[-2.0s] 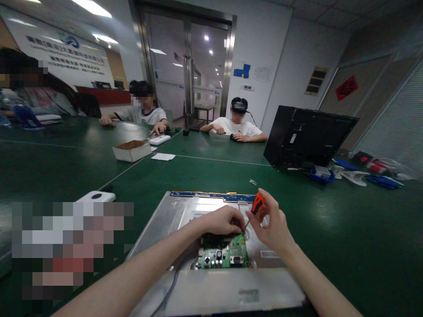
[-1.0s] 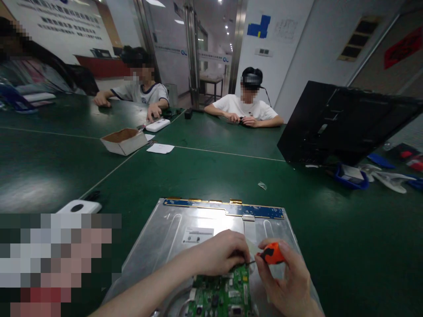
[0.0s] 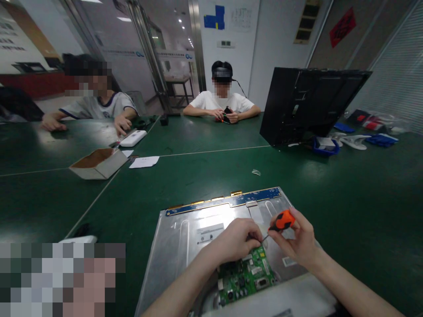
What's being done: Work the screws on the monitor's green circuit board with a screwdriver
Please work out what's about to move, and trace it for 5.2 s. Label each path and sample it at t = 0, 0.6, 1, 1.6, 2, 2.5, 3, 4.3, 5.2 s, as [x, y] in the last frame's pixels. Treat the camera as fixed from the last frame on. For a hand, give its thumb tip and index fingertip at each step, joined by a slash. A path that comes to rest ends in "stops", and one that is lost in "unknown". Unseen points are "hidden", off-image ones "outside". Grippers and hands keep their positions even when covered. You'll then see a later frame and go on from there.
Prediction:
orange and black screwdriver: [280, 224] [276, 227] [275, 226] [276, 227] [274, 225] [275, 227] [274, 227] [276, 228] [270, 222]
left hand: [257, 246]/[262, 247] [255, 241]/[260, 241] [255, 240]/[261, 239] [255, 239]/[261, 240] [255, 240]/[260, 239] [256, 241]/[261, 240] [255, 240]/[261, 241] [256, 241]/[260, 240] [257, 241]/[258, 239]
right hand: [273, 231]/[288, 210] [273, 232]/[282, 214] [271, 230]/[277, 210] [271, 229]/[276, 211] [271, 230]/[276, 211] [270, 230]/[274, 213] [271, 231]/[275, 212] [272, 231]/[276, 213] [265, 227]/[265, 204]

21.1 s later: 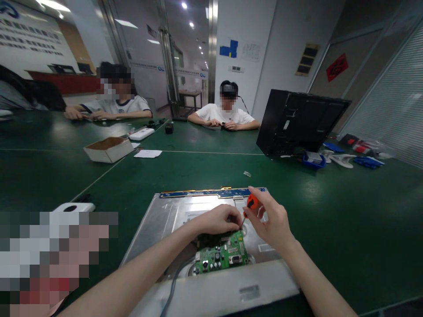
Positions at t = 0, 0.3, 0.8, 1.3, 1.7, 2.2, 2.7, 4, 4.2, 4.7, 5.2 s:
right hand: [249, 209]/[248, 189] [247, 209]/[247, 192] [247, 210]/[248, 196] [251, 209]/[248, 194] [248, 211]/[256, 197] [252, 209]/[248, 196] [250, 209]/[255, 196] [249, 209]/[254, 197] [250, 209]/[257, 197] [251, 208]/[247, 192] [251, 206]/[249, 194]

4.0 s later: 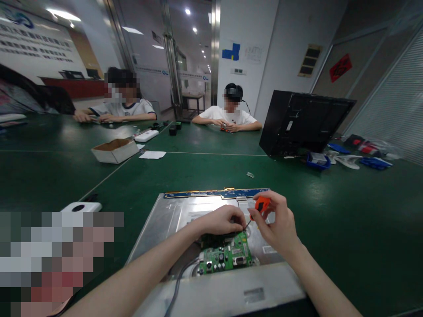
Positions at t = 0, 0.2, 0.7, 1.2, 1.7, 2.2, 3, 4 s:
right hand: [253, 209]/[258, 197] [254, 209]/[261, 197] [255, 208]/[251, 192] [255, 206]/[253, 194] [254, 207]/[250, 195] [252, 210]/[262, 194] [252, 211]/[258, 195] [256, 207]/[251, 192]

